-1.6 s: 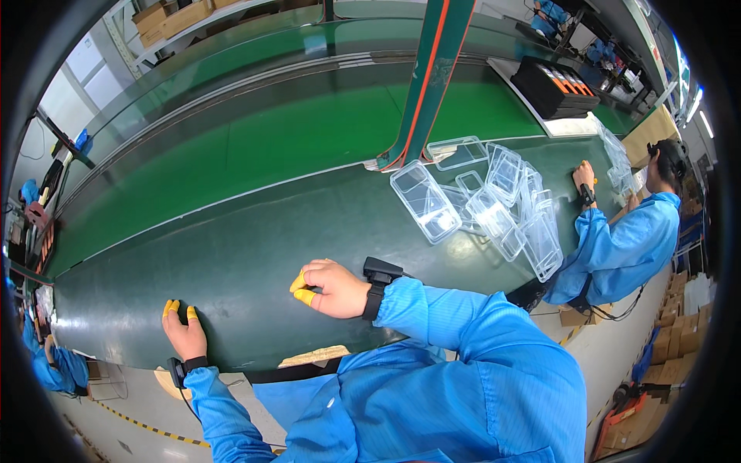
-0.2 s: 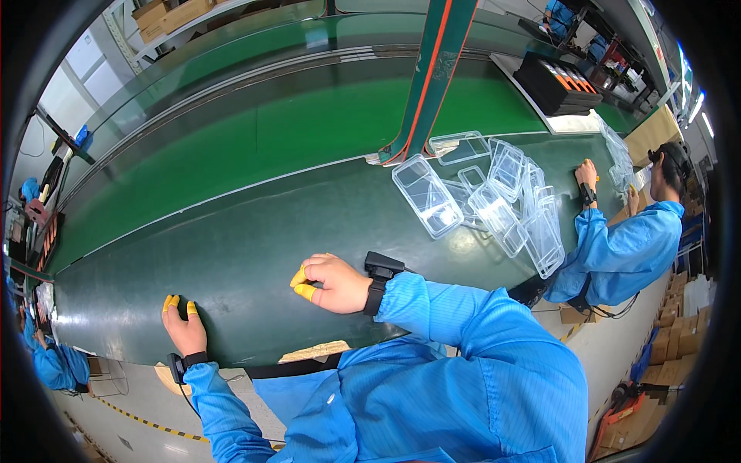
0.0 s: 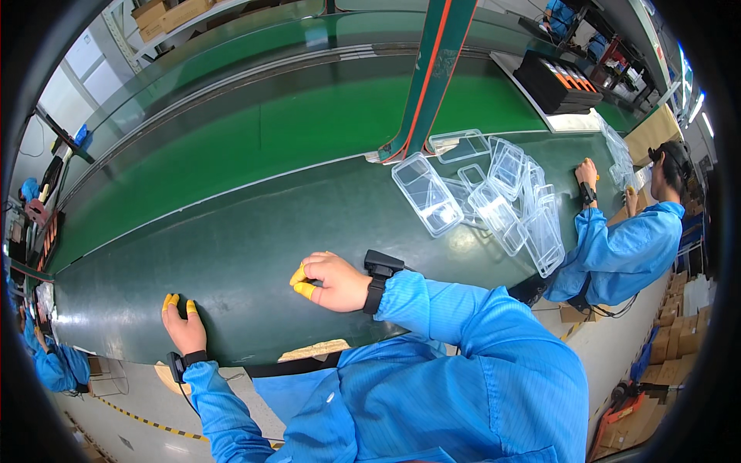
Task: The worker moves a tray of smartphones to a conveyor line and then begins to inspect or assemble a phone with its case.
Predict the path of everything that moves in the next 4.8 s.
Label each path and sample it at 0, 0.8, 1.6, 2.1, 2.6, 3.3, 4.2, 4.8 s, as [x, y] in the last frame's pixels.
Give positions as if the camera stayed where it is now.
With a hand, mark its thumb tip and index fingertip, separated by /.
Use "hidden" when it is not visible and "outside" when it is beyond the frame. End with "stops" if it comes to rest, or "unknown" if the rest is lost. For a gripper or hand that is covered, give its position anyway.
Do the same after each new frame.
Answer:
right hand: [301, 290]/[298, 284] [299, 286]/[296, 277] [309, 264]/[295, 263] [320, 249]/[296, 248] [310, 265]/[291, 260] [314, 260]/[290, 272] [314, 277]/[287, 270] [313, 277]/[289, 274]

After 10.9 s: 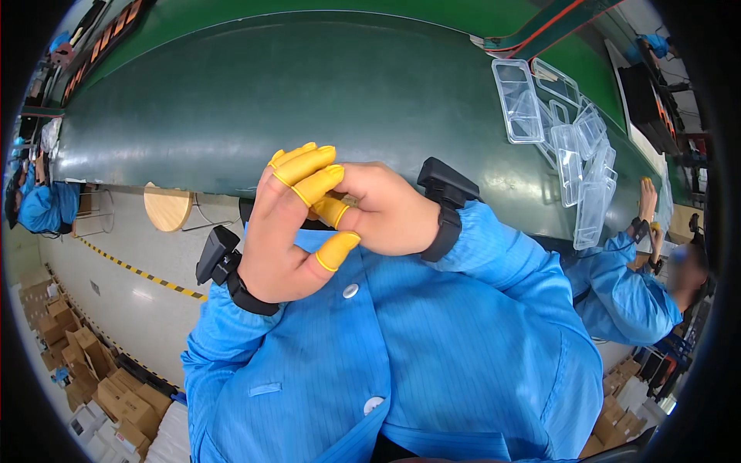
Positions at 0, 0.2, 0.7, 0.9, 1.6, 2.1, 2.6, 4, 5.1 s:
left hand: [349, 234]/[338, 174] [329, 228]/[320, 180] [388, 310]/[401, 215] [411, 320]/[436, 249] [410, 345]/[422, 310] [417, 356]/[423, 304] [169, 249]/[154, 184] [188, 194]/[195, 171] [218, 184]/[225, 160]
right hand: [332, 215]/[301, 198] [328, 215]/[301, 198] [283, 229]/[266, 210] [300, 222]/[281, 212] [310, 168]/[296, 153] [315, 166]/[303, 149] [345, 262]/[339, 227] outside/[242, 459] outside

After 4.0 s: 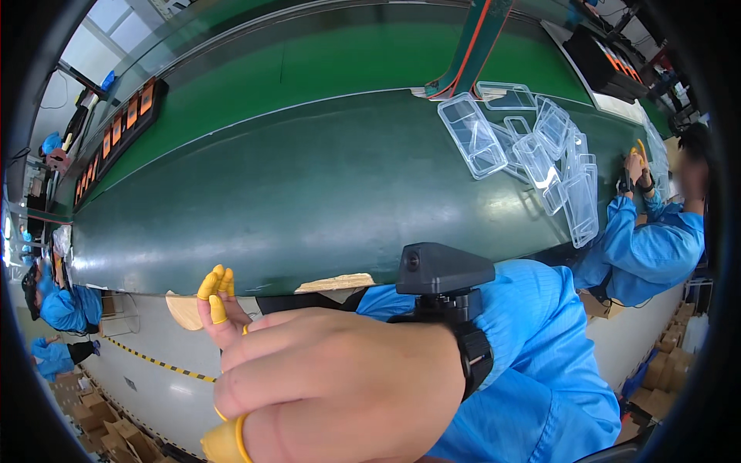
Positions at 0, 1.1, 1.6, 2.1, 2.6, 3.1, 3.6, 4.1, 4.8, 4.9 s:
left hand: [208, 297]/[210, 276] [231, 285]/[233, 264] [291, 295]/[285, 268] [329, 322]/[304, 251] [327, 322]/[309, 258] [317, 317]/[301, 261] [324, 314]/[288, 240] [189, 335]/[208, 226] [179, 304]/[189, 228] [203, 289]/[201, 234]
right hand: outside/[248, 460] outside [339, 352]/[313, 321] [337, 338]/[301, 305] [335, 339]/[293, 316] [329, 330]/[292, 295] [343, 347]/[296, 325] [376, 229]/[367, 218] [378, 216]/[370, 208] [379, 219]/[370, 211]

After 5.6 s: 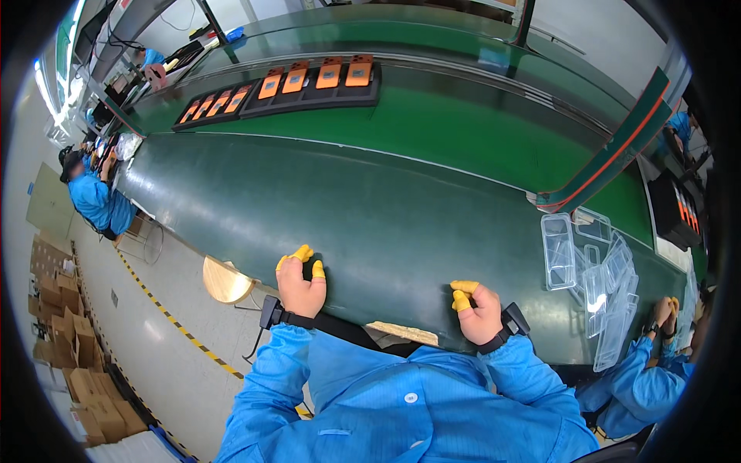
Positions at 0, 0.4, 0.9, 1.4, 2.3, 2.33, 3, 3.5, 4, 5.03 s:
left hand: [314, 266]/[304, 250] [318, 267]/[308, 252] [318, 266]/[309, 252] [318, 265]/[309, 252] [316, 265]/[309, 251] [316, 265]/[309, 251] [307, 261]/[303, 250] [288, 234]/[266, 209] [283, 222]/[268, 203] [281, 219]/[271, 203]
right hand: [457, 295]/[454, 288] [458, 293]/[455, 287] [453, 296]/[452, 289] [456, 293]/[452, 286] [455, 293]/[451, 286] [454, 294]/[451, 286] [457, 293]/[452, 286] [468, 285]/[465, 277] [484, 262]/[483, 254] [477, 258]/[473, 250]

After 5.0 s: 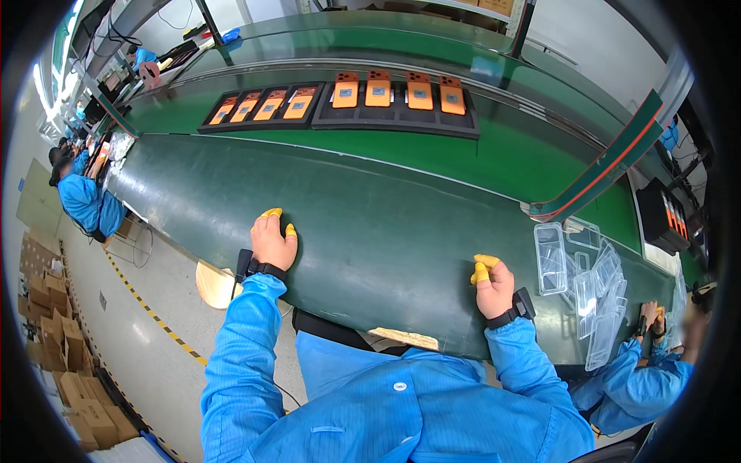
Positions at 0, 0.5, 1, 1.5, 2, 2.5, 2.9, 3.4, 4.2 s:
black foam tray with four orange phones: [262, 108] [262, 108] [262, 108] [262, 108] [262, 108] [262, 108] [312, 57] [319, 57] [287, 181]
left hand: [288, 228]/[278, 212] [287, 229]/[278, 214] [286, 229]/[279, 215] [287, 228]/[280, 215] [292, 191]/[285, 178] [317, 157]/[311, 144] [327, 138]/[322, 124] [323, 138]/[318, 125] [349, 263]/[341, 247]
right hand: [479, 267]/[476, 259] [476, 268]/[473, 259] [475, 267]/[473, 258] [476, 268]/[473, 261] [476, 269]/[474, 262] [466, 271]/[466, 266] [455, 274]/[455, 266] [442, 267]/[441, 257] [449, 264]/[446, 252]

